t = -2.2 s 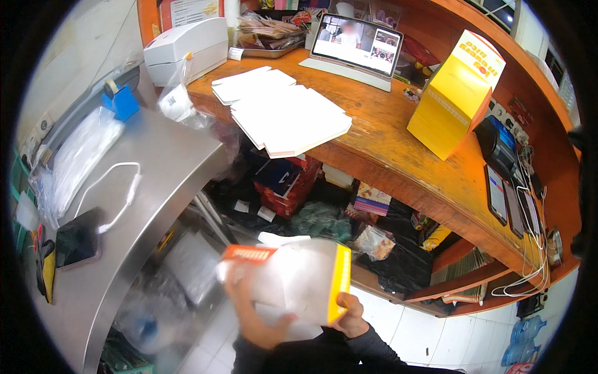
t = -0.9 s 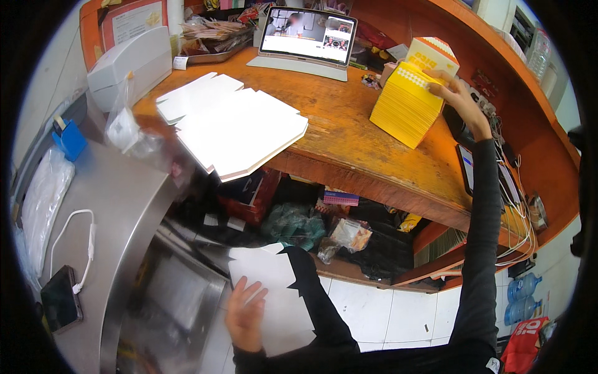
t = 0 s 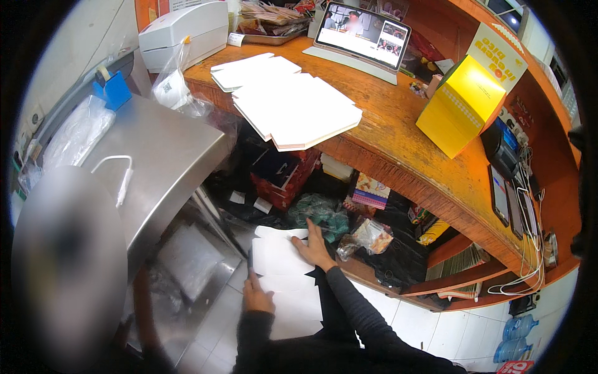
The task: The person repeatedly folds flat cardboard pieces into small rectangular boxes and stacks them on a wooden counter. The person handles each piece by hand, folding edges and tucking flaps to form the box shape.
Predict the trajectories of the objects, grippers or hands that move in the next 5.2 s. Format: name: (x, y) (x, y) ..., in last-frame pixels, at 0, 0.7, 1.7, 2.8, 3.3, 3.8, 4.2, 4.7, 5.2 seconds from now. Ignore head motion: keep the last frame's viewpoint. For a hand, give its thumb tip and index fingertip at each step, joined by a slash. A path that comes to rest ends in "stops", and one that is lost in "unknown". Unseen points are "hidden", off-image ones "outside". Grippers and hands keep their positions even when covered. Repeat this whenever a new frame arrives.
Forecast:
yellow printed cardboard food box: (285, 279) (288, 279) (305, 285) (299, 280) (287, 301) (285, 295) (273, 296) (268, 289) (297, 270)
left hand: (271, 295)/(252, 270) (276, 293)/(257, 270) (294, 295)/(297, 289) (281, 295)/(273, 285) (248, 289)/(243, 286) (276, 305)/(269, 292) (270, 305)/(265, 298) (281, 307)/(269, 296) (278, 297)/(254, 280)
right hand: (295, 237)/(304, 217) (311, 239)/(311, 234) (319, 272)/(314, 264) (284, 310)/(277, 283) (314, 289)/(323, 258) (306, 308)/(302, 294) (302, 323)/(298, 314) (290, 311)/(286, 305) (331, 275)/(329, 272)

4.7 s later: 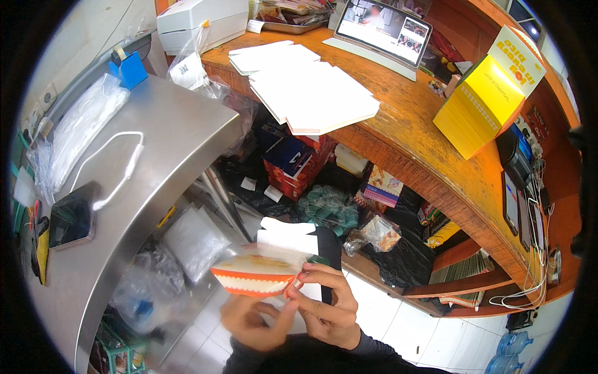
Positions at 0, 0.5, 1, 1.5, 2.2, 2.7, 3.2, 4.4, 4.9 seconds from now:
yellow printed cardboard food box: (271, 276) (302, 258) (303, 266) (331, 255) (340, 292) (352, 282) (350, 292) (248, 279) (264, 289)
left hand: (283, 296)/(272, 283) (280, 285)/(258, 266) (277, 286)/(268, 275) (287, 285)/(291, 269) (291, 285)/(280, 282) (300, 294)/(295, 287) (301, 297)/(295, 292) (288, 287)/(273, 268) (286, 290)/(266, 276)
right hand: (291, 301)/(288, 294) (336, 268)/(334, 264) (325, 279)/(325, 258) (289, 310)/(304, 266) (306, 300)/(308, 277) (309, 292)/(310, 266) (303, 291)/(310, 266) (306, 289)/(307, 277) (312, 289)/(318, 286)

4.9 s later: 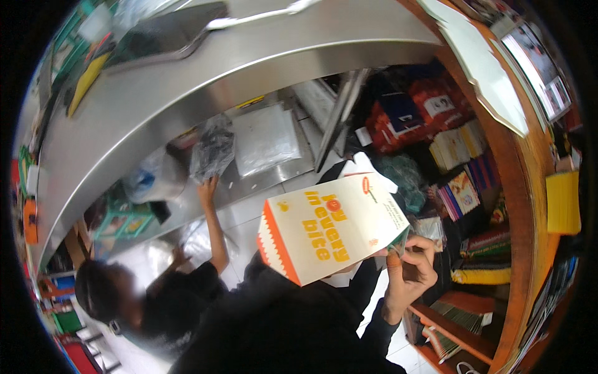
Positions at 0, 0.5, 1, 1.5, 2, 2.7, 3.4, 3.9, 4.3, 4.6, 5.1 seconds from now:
yellow printed cardboard food box: (338, 224) (320, 209) (372, 230) (380, 252) (394, 237) (395, 253) (382, 265) (389, 241) (394, 264) (387, 246) (375, 224)
left hand: (355, 237)/(351, 212) (372, 238)/(373, 208) (379, 259)/(400, 277) (377, 246)/(401, 232) (389, 263)/(406, 247) (389, 261)/(392, 251) (379, 243)/(372, 235) (368, 240)/(356, 226) (363, 235)/(370, 227) (370, 241)/(374, 231) (358, 234)/(363, 219)
right hand: (387, 252)/(395, 252) (368, 266)/(380, 220) (412, 241)/(419, 227) (410, 247)/(415, 231) (429, 252)/(440, 233) (402, 259)/(412, 243) (389, 251)/(403, 239) (404, 252)/(412, 241) (400, 242)/(408, 233) (384, 245)/(392, 236) (361, 258)/(368, 239)

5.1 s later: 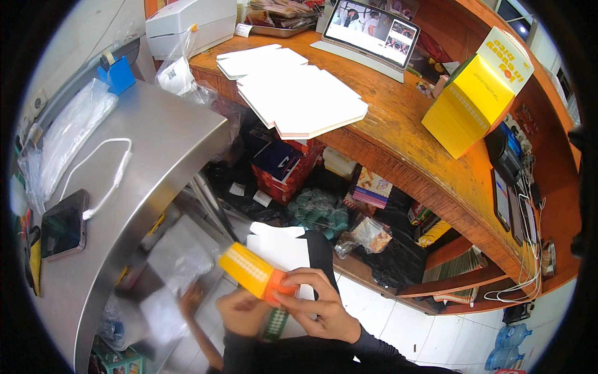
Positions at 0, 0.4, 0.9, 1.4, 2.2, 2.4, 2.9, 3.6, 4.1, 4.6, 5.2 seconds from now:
yellow printed cardboard food box: (263, 288) (282, 264) (264, 299) (507, 97) (475, 93) (472, 98) (474, 96) (488, 78) stops
yellow printed cardboard food box: (282, 252) (282, 252) (282, 252) (282, 252) (282, 252) (282, 252) (282, 252) (285, 289) (283, 284) (282, 269) (302, 280)
left hand: (273, 294)/(269, 282) (303, 299)/(290, 277) (257, 284)/(266, 265) (268, 286)/(237, 255) (283, 284)/(256, 253) (287, 281)/(261, 250) (270, 276)/(246, 252) (259, 271)/(253, 264) (264, 271)/(257, 272) (268, 266)/(259, 254) (291, 285)/(291, 279)
right hand: (287, 310)/(276, 297) (328, 287)/(314, 260) (291, 344)/(288, 273) (488, 143)/(523, 111) (476, 84)/(487, 54) (465, 75)/(461, 78) (478, 80)/(466, 85) (384, 200)/(382, 190) (305, 245)/(305, 230) (324, 241)/(324, 238) (316, 262)/(313, 257)

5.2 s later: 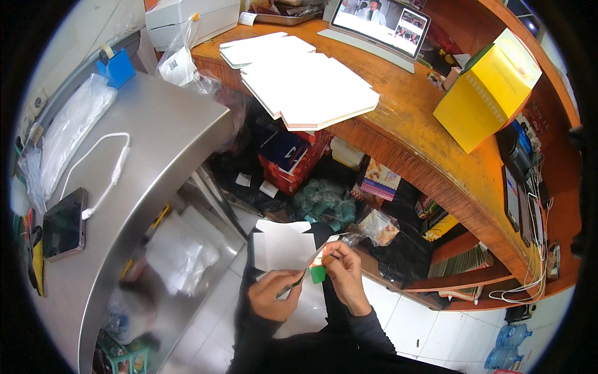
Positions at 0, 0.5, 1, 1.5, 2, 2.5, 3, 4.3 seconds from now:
yellow printed cardboard food box: (308, 279) (310, 274) (313, 278) (312, 283) (310, 273) (311, 265) (311, 281) (281, 291)
left hand: (297, 280)/(297, 274) (302, 284)/(295, 285) (285, 285)/(278, 291) (282, 291)/(273, 298) (293, 298)/(283, 303) (301, 301)/(292, 301) (281, 292)/(272, 296) (282, 303)/(267, 285)
right hand: (323, 257)/(320, 252) (307, 272)/(321, 254) (285, 291)/(293, 278) (282, 298)/(287, 289) (290, 292)/(299, 280) (300, 285)/(309, 274) (279, 298)/(284, 288) (314, 293)/(300, 295)

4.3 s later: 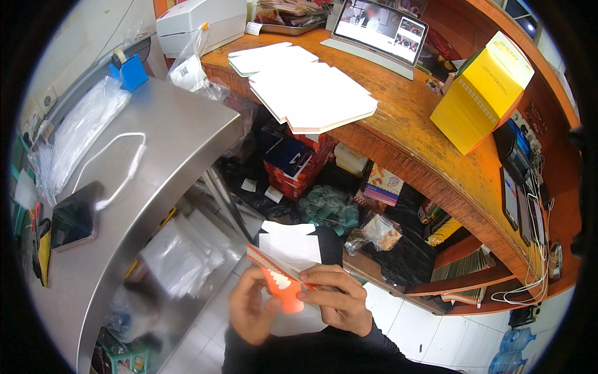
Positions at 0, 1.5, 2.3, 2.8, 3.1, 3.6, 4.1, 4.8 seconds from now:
yellow printed cardboard food box: (285, 285) (295, 284) (310, 264) (320, 245) (346, 257) (356, 277) (355, 299) (259, 266)
left hand: (286, 296)/(272, 279) (288, 300)/(272, 284) (284, 298)/(283, 286) (304, 289)/(311, 276) (300, 287)/(292, 282) (303, 290)/(298, 283) (304, 302)/(300, 288) (270, 278)/(241, 255)
right hand: (317, 288)/(303, 288) (318, 286)/(328, 288) (337, 271)/(344, 248) (320, 279)/(331, 263) (320, 282)/(325, 272) (303, 300)/(308, 274) (292, 304)/(297, 275) (332, 276)/(317, 259)

